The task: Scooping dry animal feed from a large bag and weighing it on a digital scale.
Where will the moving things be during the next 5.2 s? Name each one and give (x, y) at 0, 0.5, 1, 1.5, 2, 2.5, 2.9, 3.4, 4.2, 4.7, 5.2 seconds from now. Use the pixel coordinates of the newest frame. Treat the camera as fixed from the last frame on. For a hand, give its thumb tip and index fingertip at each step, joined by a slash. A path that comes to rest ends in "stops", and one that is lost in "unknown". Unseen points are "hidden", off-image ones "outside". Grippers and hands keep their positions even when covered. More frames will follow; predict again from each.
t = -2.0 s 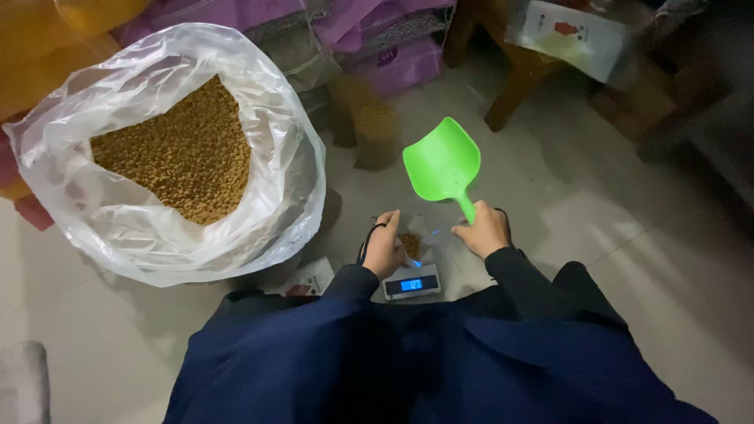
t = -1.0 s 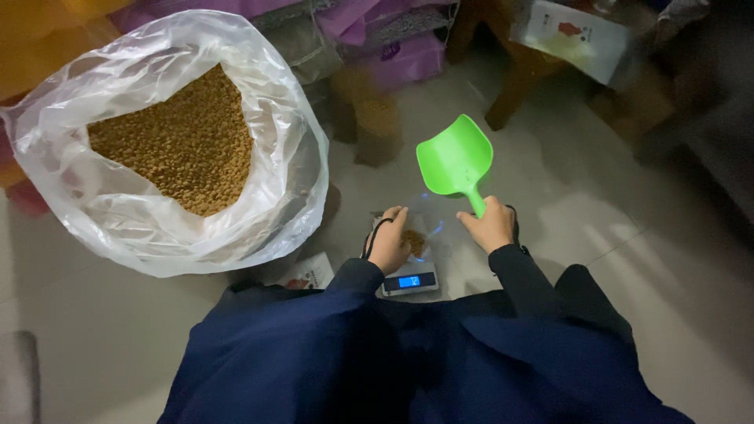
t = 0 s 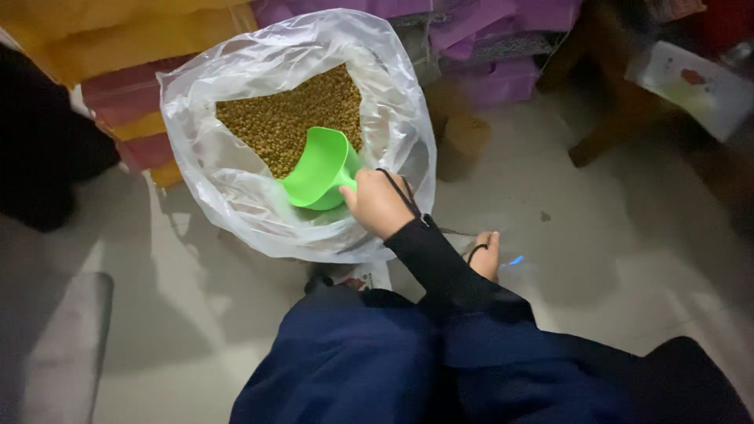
green plastic scoop: (320, 172) (311, 155) (330, 121) (356, 165) (539, 243) (559, 313) (567, 288) (562, 289) (559, 286) (559, 289) (577, 287)
small clear plastic bag of feed: (510, 260) (492, 257) (513, 265) (496, 274) (480, 282) (480, 257) (481, 258) (484, 259) (484, 265) stops
left hand: (490, 235)/(484, 231) (479, 244)/(473, 233) (420, 265)/(419, 246) (485, 254)/(489, 230) (489, 264)/(500, 253) (469, 261)/(478, 225) (465, 258)/(480, 225) (470, 266)/(485, 242) (473, 271)/(492, 234) (476, 270)/(480, 230) (479, 272)/(481, 229)
right hand: (341, 190)/(363, 193) (323, 180)/(339, 180) (371, 178)/(377, 173) (413, 227)/(416, 219) (613, 317)/(613, 315) (645, 365)/(642, 362) (643, 339)/(640, 337) (640, 339)/(634, 334) (635, 339)/(628, 331) (627, 335)/(629, 334) (625, 324)/(640, 323)

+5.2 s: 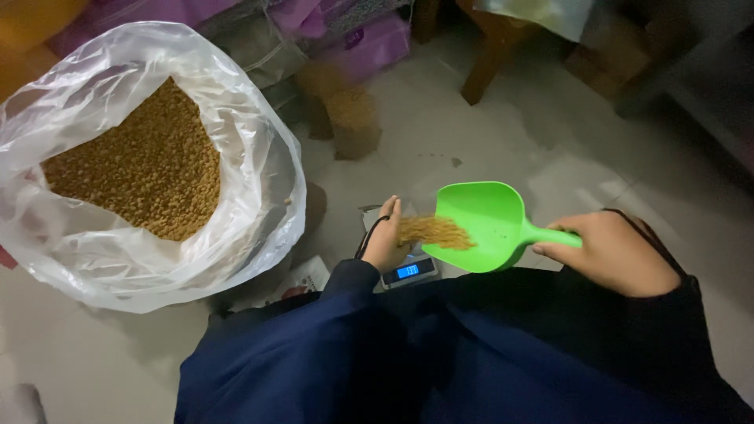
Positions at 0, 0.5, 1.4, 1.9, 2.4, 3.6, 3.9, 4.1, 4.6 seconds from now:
green plastic scoop: (483, 226) (480, 213) (464, 187) (243, 171) (217, 203) (207, 165) (204, 182) (270, 162) (538, 175)
small clear plastic bag of feed: (408, 236) (406, 231) (396, 242) (313, 303) (313, 303) (313, 303) (313, 303) (313, 303) (388, 257)
left hand: (410, 241)/(396, 198) (404, 236)/(388, 198) (401, 247)/(396, 201) (187, 277)/(186, 243) (215, 275)/(181, 254) (118, 257)/(86, 233) (123, 252)/(96, 227) (119, 256)/(89, 227) (397, 252)/(400, 224)
right hand: (530, 247)/(547, 241) (536, 241)/(549, 232) (549, 236)/(558, 233) (326, 200)/(338, 180) (242, 206)/(263, 189) (280, 219)/(291, 220) (285, 229)/(295, 224) (362, 213)/(368, 212) (619, 241)/(613, 248)

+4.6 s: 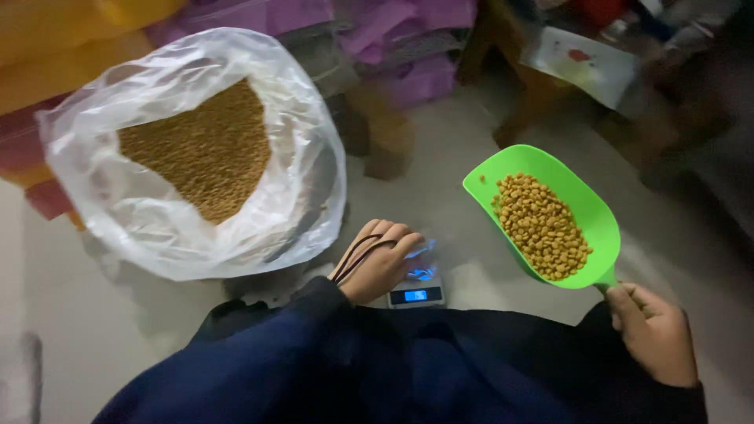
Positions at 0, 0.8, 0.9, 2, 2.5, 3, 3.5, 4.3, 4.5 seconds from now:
green plastic scoop: (545, 219) (513, 258) (506, 262) (480, 262) (472, 261) (478, 256) (500, 167) (424, 166) (456, 148)
small clear plastic bag of feed: (418, 260) (425, 246) (423, 248) (419, 257) (417, 264) (418, 260) (423, 255) (416, 249) (415, 247)
left hand: (410, 265)/(418, 240) (420, 263)/(415, 234) (418, 270)/(408, 254) (412, 258)/(423, 228) (411, 263)/(419, 251) (406, 256)/(421, 252) (405, 255)/(414, 229) (401, 257)/(415, 244) (393, 260)/(406, 231)
right hand: (612, 291)/(604, 298) (596, 297)/(591, 301) (586, 298)/(584, 303) (544, 290)/(547, 298) (531, 285)/(533, 281) (543, 274)/(547, 267) (527, 231)/(532, 244) (466, 220)/(475, 217) (485, 213)/(499, 211)

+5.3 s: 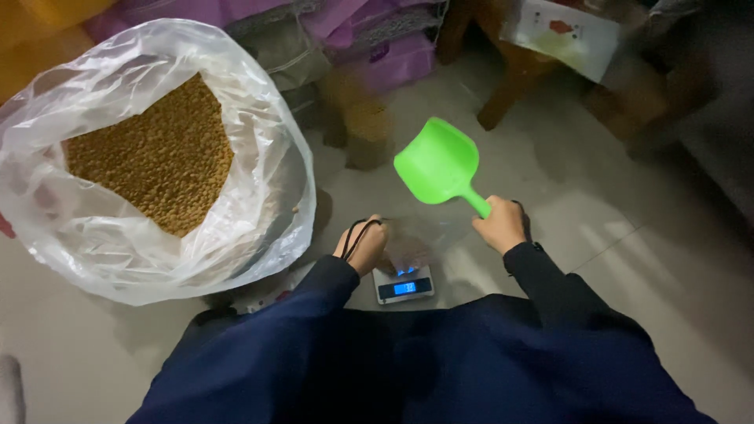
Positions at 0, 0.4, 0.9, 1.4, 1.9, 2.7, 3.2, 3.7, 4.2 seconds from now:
green plastic scoop: (438, 164) (440, 171) (439, 168) (438, 165) (438, 166) (410, 94) (206, 198) (200, 198) (195, 183)
small clear plastic bag of feed: (408, 245) (412, 243) (414, 245) (415, 240) (412, 243) (392, 262) stops
left hand: (388, 266)/(380, 241) (390, 245)/(390, 230) (392, 260)/(388, 239) (394, 246)/(394, 242) (407, 252)/(385, 251) (243, 238)/(231, 209) (177, 263)/(162, 243) (114, 270)/(73, 259) (113, 262)/(81, 251)
right hand: (476, 216)/(486, 214) (475, 218)/(486, 217) (474, 221)/(485, 216) (475, 215)/(484, 209) (472, 219)/(484, 213) (454, 182)/(469, 189) (245, 222)/(258, 207) (223, 222)/(237, 211) (244, 232)/(260, 221)

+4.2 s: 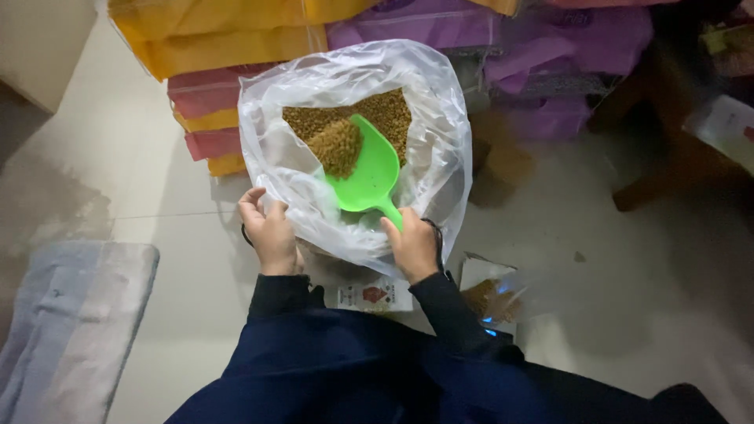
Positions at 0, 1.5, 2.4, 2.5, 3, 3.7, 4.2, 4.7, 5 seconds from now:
green plastic scoop: (362, 166) (702, 265) (663, 281) (661, 280) (638, 268) (655, 281) (665, 292) (610, 310) (581, 328)
small clear plastic bag of feed: (494, 300) (525, 301) (526, 300) (523, 299) (519, 293) (521, 296) (521, 296) (502, 295) (491, 287)
left hand: (282, 205)/(264, 188) (532, 295)/(533, 281) (508, 301)/(523, 274) (508, 279)/(519, 273) (495, 301)/(519, 271) (507, 302)/(515, 295) (503, 303)/(524, 286) (501, 287)/(486, 286) (502, 303)/(483, 295)
right hand: (384, 220)/(396, 216) outside/(743, 379) (729, 391)/(715, 395) (729, 391)/(713, 393) (707, 370)/(693, 370) (722, 386)/(708, 388) (733, 395)/(716, 397) (700, 403)/(686, 399) (675, 407)/(666, 410)

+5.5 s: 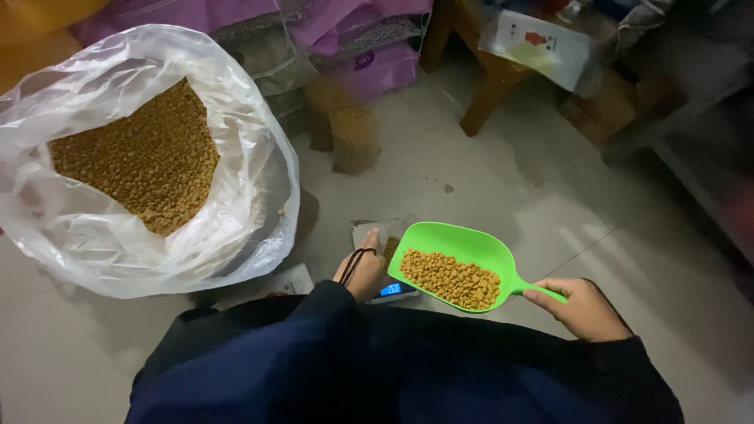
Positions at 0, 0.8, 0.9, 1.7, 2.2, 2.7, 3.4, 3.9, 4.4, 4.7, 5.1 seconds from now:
green plastic scoop: (456, 267) (446, 253) (447, 250) (458, 244) (484, 210) (241, 154) (216, 197) (204, 192) (198, 178) (196, 185) (356, 155)
small clear plastic bag of feed: (390, 247) (387, 256) (389, 258) (392, 257) (388, 252) (372, 268) stops
left hand: (395, 275)/(384, 260) (379, 268)/(381, 236) (384, 262)/(383, 233) (384, 270)/(395, 248) (382, 276)/(392, 252) (127, 218)/(79, 203) (152, 240)/(146, 237) (154, 239)/(112, 224) (135, 219)/(72, 205) (117, 213)/(76, 195) (230, 211)/(189, 178)
right hand: (527, 293)/(529, 296) (498, 271)/(512, 272) (493, 267)/(509, 266) (519, 267)/(535, 262) (575, 258)/(580, 251) (319, 199)/(333, 183) (237, 198)/(266, 186) (240, 222)/(259, 218) (263, 235)/(275, 229) (267, 241)/(277, 233) (428, 232)/(432, 238)

